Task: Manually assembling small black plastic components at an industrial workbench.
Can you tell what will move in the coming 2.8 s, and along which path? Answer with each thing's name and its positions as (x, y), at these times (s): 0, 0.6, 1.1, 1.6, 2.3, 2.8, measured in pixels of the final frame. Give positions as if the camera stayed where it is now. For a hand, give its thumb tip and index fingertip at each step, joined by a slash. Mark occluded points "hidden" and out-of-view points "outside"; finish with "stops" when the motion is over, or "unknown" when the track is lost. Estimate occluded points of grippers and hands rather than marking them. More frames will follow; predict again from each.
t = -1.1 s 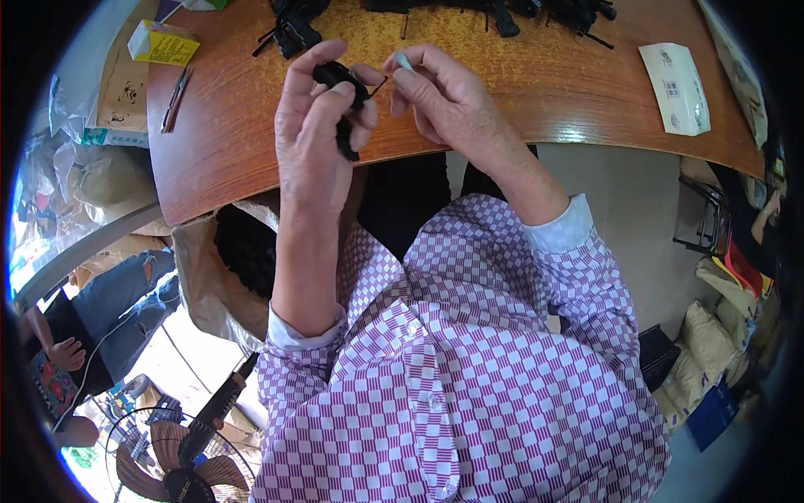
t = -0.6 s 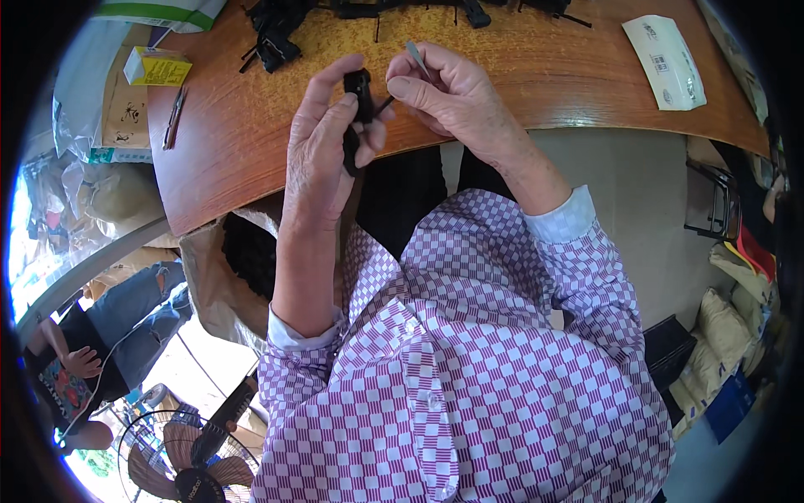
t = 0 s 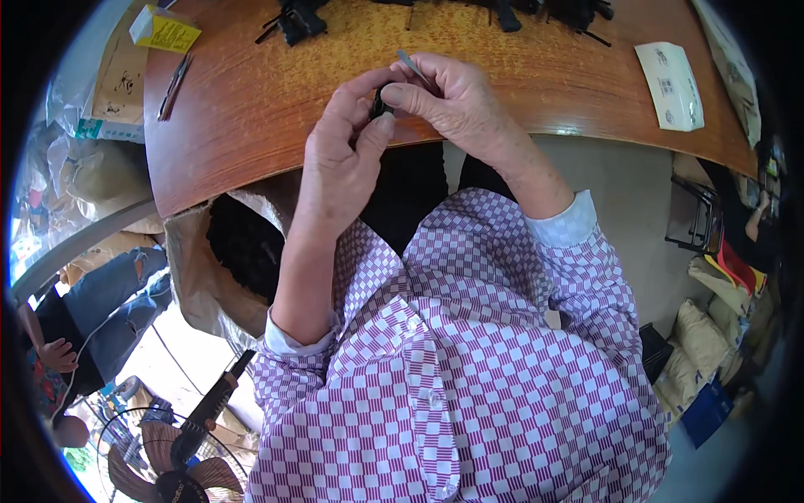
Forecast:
small black plastic component: (379, 104) (323, 96) (242, 172) hidden hidden hidden
thin flat metal tool: (412, 67) (325, 104) hidden hidden hidden (377, 91)
small black plastic component: (309, 20) (309, 20) (309, 20) (351, 15) (412, 116) (370, 85)
left hand: (397, 117)/(393, 73) (329, 116)/(318, 84) (245, 188)/(236, 160) (236, 201)/(227, 181) (387, 98)/(406, 87) (376, 104)/(369, 70)
right hand: (385, 89)/(380, 85) (328, 99)/(312, 97) (290, 111)/(298, 91) (365, 32)/(378, 15) (423, 128)/(409, 93) (384, 94)/(367, 87)

